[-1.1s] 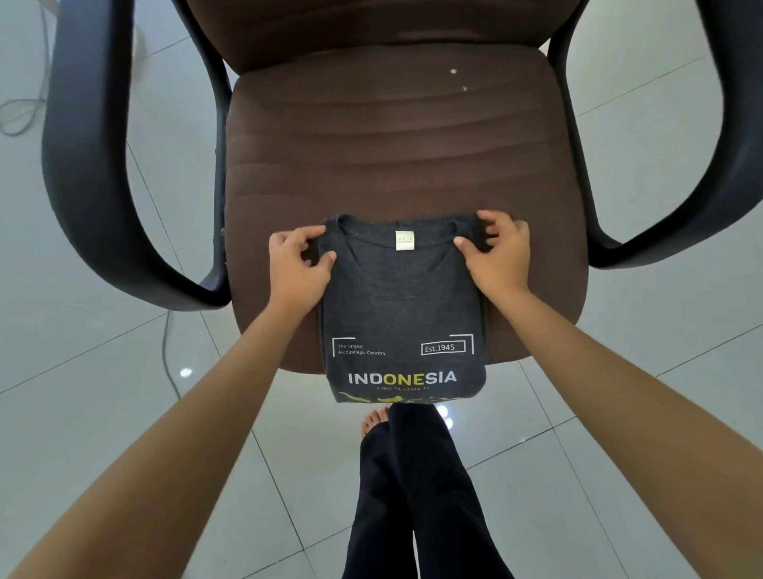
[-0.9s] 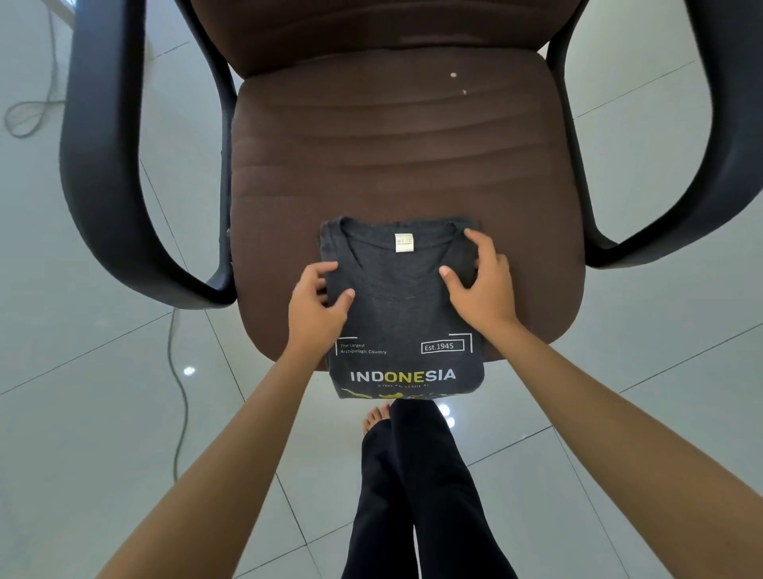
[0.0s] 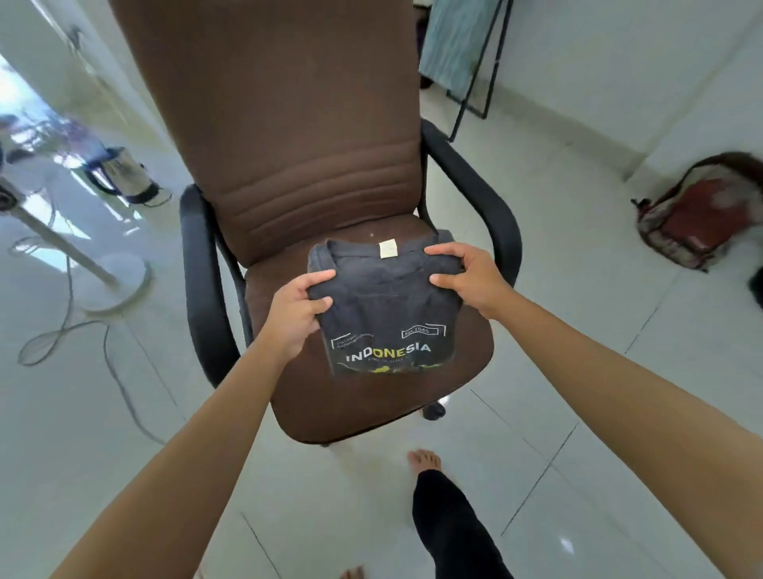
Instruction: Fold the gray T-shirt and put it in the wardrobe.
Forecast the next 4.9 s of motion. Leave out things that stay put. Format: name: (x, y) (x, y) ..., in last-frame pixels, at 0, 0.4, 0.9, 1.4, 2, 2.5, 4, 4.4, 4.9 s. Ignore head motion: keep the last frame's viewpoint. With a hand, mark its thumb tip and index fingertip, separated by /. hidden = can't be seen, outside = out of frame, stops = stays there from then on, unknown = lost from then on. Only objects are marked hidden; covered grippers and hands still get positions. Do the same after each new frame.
gray Indonesia T-shirt: (384, 308) (503, 260) hidden hidden hidden hidden hidden hidden hidden
left hand: (331, 303)/(337, 276) (359, 117)/outside unknown
right hand: (431, 281)/(425, 252) (717, 137)/outside unknown

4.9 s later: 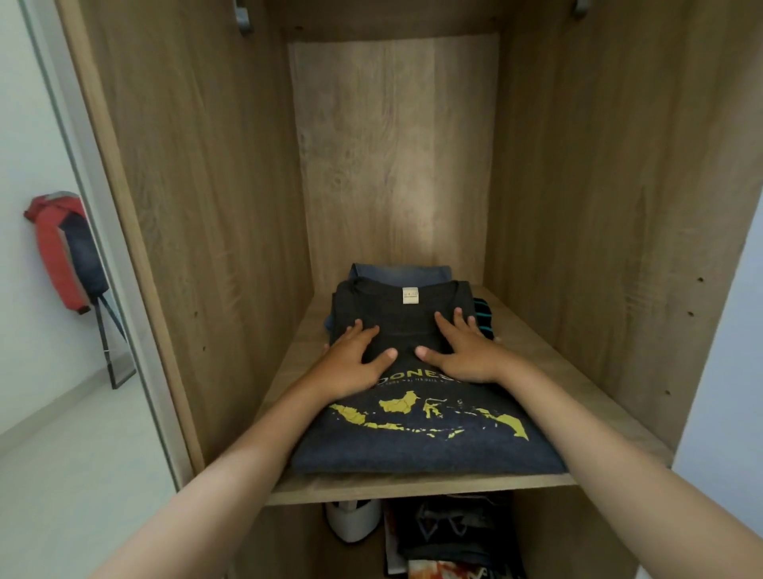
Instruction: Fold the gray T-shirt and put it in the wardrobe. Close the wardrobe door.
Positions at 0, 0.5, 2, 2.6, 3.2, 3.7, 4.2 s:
white wardrobe door: (730, 400) (730, 400) (730, 400) (680, 383) (503, 356) (462, 310) (496, 264)
left hand: (395, 349)/(378, 320) (393, 391)/(383, 358) unknown
right hand: (414, 347)/(433, 311) (410, 384)/(416, 352) unknown

